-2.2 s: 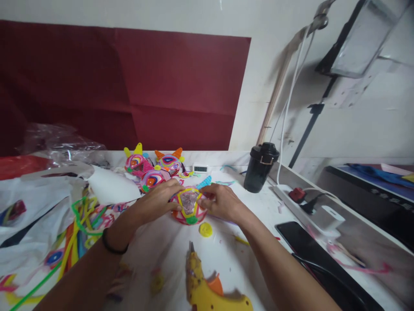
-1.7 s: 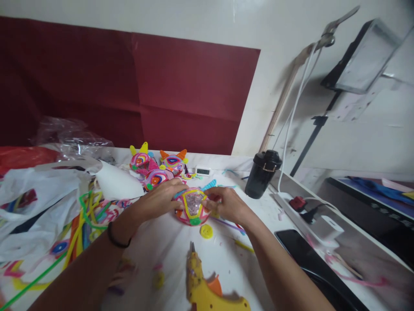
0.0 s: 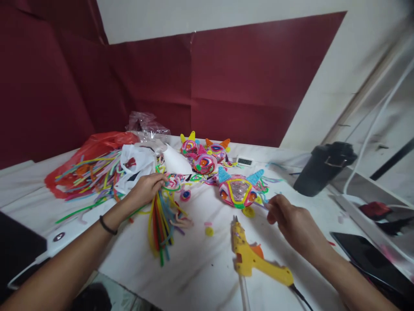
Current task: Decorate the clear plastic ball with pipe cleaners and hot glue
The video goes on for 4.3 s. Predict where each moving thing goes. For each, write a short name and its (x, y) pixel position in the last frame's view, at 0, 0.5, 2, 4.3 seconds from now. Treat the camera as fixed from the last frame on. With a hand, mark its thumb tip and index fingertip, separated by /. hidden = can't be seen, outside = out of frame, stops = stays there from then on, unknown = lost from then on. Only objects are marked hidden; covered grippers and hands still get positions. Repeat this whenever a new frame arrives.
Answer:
bunch of multicolored pipe cleaners: (160, 218) (160, 218) (169, 205) (175, 211)
left hand: (164, 181)/(167, 183) (156, 208)/(148, 214) (167, 191)/(160, 187) (165, 201)/(170, 201)
right hand: (269, 205)/(271, 210) (262, 227)/(260, 229) (262, 221)/(258, 228) (240, 234)/(245, 251)

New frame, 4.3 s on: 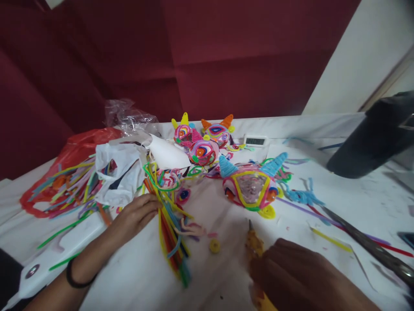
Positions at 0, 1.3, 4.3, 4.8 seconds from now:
light pink pipe cleaner: hidden hidden (109, 186) (114, 195)
bunch of multicolored pipe cleaners: (168, 223) (164, 217) (139, 182) (139, 182)
left hand: (156, 210)/(163, 209) (164, 208)/(167, 206) unknown
right hand: (259, 272)/(269, 301) (180, 223)/(183, 224) (109, 198)/(118, 197) (136, 219)/(139, 221)

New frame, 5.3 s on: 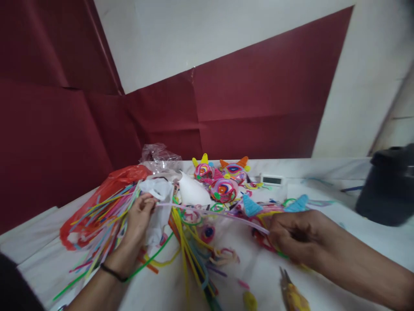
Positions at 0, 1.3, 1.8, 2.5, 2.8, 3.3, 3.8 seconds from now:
light pink pipe cleaner: (213, 214) (279, 213) (285, 217) hidden (293, 185) (266, 182) (257, 179)
right hand: (272, 244)/(290, 252) (327, 224)/(342, 249) (333, 217)/(335, 233) unknown

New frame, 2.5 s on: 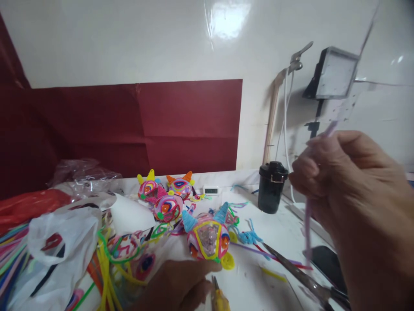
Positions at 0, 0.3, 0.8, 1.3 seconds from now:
light pink pipe cleaner: (310, 190) (210, 201) (198, 198) (193, 196)
left hand: (204, 281)/(218, 269) (185, 224)/(195, 222) (180, 208)/(185, 208) (174, 195)/(174, 207)
right hand: (308, 135)/(311, 150) (239, 177)/(229, 180) (219, 196)/(210, 189) (210, 201)/(204, 192)

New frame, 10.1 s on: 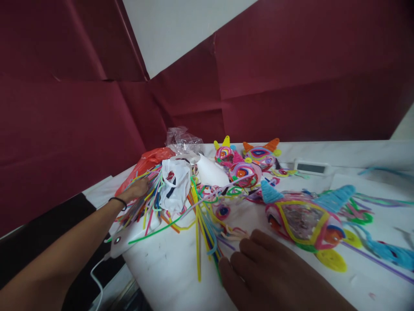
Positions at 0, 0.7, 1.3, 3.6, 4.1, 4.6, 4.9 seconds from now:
purple pipe cleaner: hidden hidden hidden (312, 184) (319, 166) (306, 188) (301, 185)
right hand: (221, 266)/(233, 278) (224, 260)/(232, 273) (223, 259)/(232, 272) (394, 205)/(351, 217) outside/(400, 178) (400, 196)/(371, 206) (399, 195)/(387, 210)

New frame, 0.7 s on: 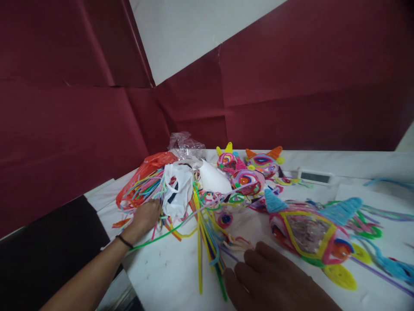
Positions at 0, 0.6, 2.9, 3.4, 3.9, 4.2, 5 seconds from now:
purple pipe cleaner: hidden hidden (323, 201) (326, 179) (311, 200) (307, 196) (203, 192)
left hand: (162, 212)/(160, 205) (154, 212)/(154, 217) unknown
right hand: (227, 272)/(236, 287) (227, 271)/(236, 286) (405, 224)/(361, 234) outside/(408, 193) (409, 212)/(379, 221) (408, 210)/(397, 225) (248, 259)/(232, 255)

